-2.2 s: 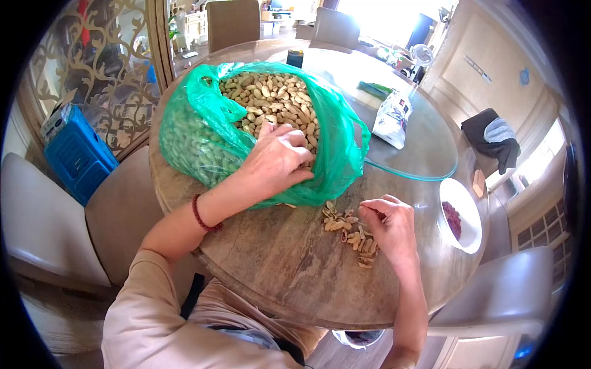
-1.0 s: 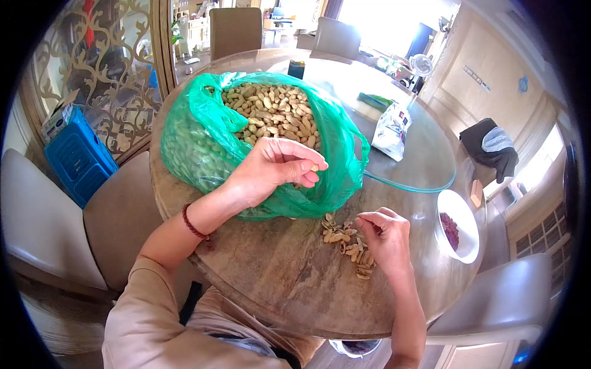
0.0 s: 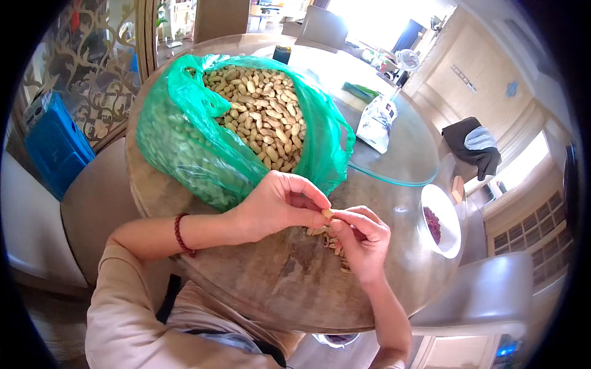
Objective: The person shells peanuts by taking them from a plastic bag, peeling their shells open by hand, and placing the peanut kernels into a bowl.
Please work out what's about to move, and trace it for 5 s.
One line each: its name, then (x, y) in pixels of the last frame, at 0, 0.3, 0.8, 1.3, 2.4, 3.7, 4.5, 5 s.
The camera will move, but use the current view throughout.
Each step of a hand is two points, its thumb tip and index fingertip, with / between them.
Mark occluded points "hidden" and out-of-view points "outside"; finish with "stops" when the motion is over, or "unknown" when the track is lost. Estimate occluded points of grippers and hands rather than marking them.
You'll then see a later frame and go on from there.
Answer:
peanut in its shell: (327, 214) (327, 219) (329, 230) (332, 222) hidden hidden hidden hidden
left hand: (322, 220)/(328, 210) (328, 229)/(329, 218) (327, 238)/(330, 226) (323, 226)/(321, 219) (291, 144)/(293, 139) (322, 227)/(332, 209) (324, 230)/(317, 223) (319, 233)/(318, 223)
right hand: (332, 221)/(332, 213) (327, 225)/(328, 215) (327, 230)/(329, 230) (339, 217)/(328, 213) (336, 230)/(340, 225) (329, 223)/(324, 216) (325, 231)/(325, 224) (328, 230)/(323, 220)

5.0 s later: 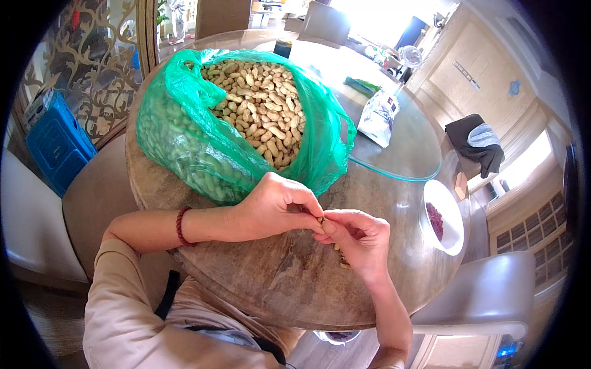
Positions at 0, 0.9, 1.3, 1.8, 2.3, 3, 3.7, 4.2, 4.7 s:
left hand: (318, 226)/(317, 216) (325, 212)/(332, 211) (319, 200)/(331, 180) (260, 176)/(259, 170) (280, 171)/(283, 159) (323, 212)/(326, 210) (325, 236)/(337, 219) (320, 217)/(329, 207) (321, 228)/(339, 207)
right hand: (326, 223)/(322, 213) (340, 215)/(332, 212) (348, 215)/(343, 210) (343, 212)/(350, 213) (342, 212)/(348, 214) (325, 226)/(331, 212) (328, 226)/(331, 230) (333, 218)/(326, 214) (334, 220)/(330, 219)

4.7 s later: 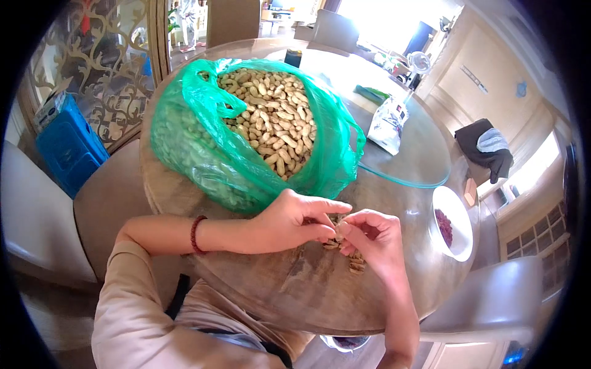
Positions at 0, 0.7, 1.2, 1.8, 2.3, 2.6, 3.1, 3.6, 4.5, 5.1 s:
peanut in its shell: hidden hidden (330, 198) (339, 218) (335, 221) (335, 215) hidden hidden hidden hidden
handful of red peanut kernels: hidden (378, 229) (373, 230) (366, 233) (363, 232) hidden hidden hidden (375, 228) (376, 227)
left hand: (331, 233)/(348, 213) (267, 156)/(265, 148) (322, 202)/(329, 195) (336, 229)/(350, 210) (334, 229)/(345, 218) (328, 216)/(341, 208) (330, 232)/(348, 215) (263, 154)/(257, 146) (257, 190)/(268, 173) (258, 122)/(269, 95)
right hand: (344, 226)/(340, 224) (362, 227)/(367, 218) (349, 219)/(351, 207) (338, 223)/(337, 218) (336, 224)/(334, 225) (341, 218)/(333, 218) (340, 221)/(338, 220) (357, 232)/(360, 225) (359, 220)/(362, 217) (360, 217)/(362, 216)

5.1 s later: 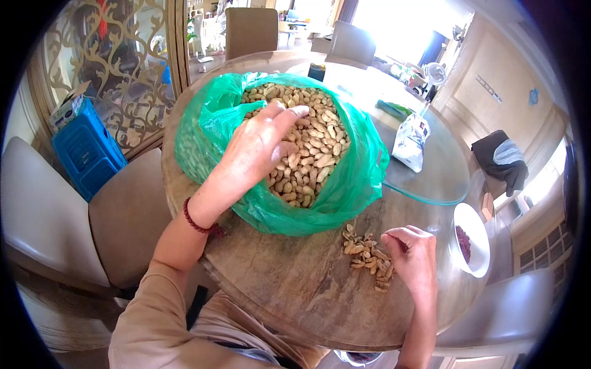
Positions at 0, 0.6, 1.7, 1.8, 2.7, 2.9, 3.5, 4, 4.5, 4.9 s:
handful of red peanut kernels: (403, 246) (402, 247) (386, 263) (387, 263) hidden hidden hidden hidden hidden (386, 263)
left hand: (292, 141)/(304, 115) (304, 188)/(305, 179) (354, 258)/(369, 254) (356, 261)/(375, 256) (360, 251)/(368, 241) (360, 246)/(364, 238) (362, 248)/(377, 234) (307, 179)/(311, 170) (354, 235)/(360, 222) (358, 255)/(370, 240)
right hand: (388, 237)/(390, 235) (388, 238)/(390, 236) (356, 262)/(359, 250) (358, 261)/(360, 250) (370, 245)/(362, 242) (377, 242)/(369, 236) (383, 250)/(385, 246) (375, 254)/(382, 248) (373, 250)/(381, 237) (356, 259)/(360, 246)

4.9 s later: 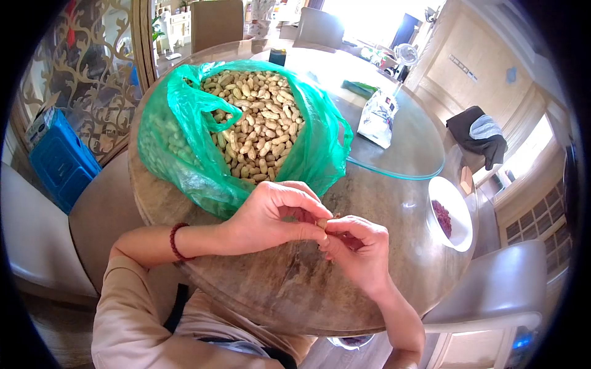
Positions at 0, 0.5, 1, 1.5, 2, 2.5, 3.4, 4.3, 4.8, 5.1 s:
peanut in its shell: (322, 223) (323, 226) (326, 218) (323, 223) (328, 222) (334, 212) (331, 205) (324, 198) stops
handful of red peanut kernels: (352, 242) (346, 244) (355, 237) (351, 237) (355, 236) hidden hidden (360, 220) hidden hidden
left hand: (318, 235)/(329, 219) (316, 230)/(322, 224) (320, 225)/(329, 214) (318, 228)/(326, 219) (323, 220)/(330, 218) (327, 227)/(334, 208) (325, 208)/(331, 202) (322, 203)/(328, 200) (317, 199)/(326, 194) (314, 195)/(326, 194)
right hand: (319, 240)/(322, 226) (315, 238)/(318, 229) (325, 231)/(326, 220) (319, 236)/(323, 225) (322, 232)/(325, 223) (334, 218)/(332, 211) (343, 205)/(334, 201) (343, 212)/(340, 206) (311, 225)/(310, 220) (312, 229)/(311, 223)

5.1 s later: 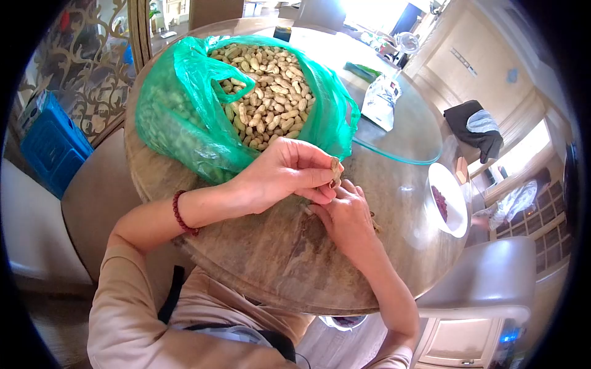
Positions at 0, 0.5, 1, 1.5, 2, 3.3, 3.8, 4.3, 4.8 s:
peanut in its shell: (336, 171) (336, 167) (330, 152) (333, 171) (332, 175) hidden hidden hidden hidden
left hand: (329, 172)/(339, 171) (330, 168)/(339, 167) (327, 156)/(335, 155) (330, 173)/(337, 171) (328, 177)/(334, 173) (334, 217)/(347, 208) (290, 124)/(293, 117) (281, 128)/(285, 119) (281, 135)/(291, 127)
right hand: (319, 206)/(318, 201) (322, 204)/(322, 198) (338, 196)/(337, 188) (340, 194)/(345, 191) (336, 205)/(334, 189) (456, 182)/(457, 177) (444, 191)/(447, 188) (423, 173)/(426, 169) (402, 176)/(402, 171)

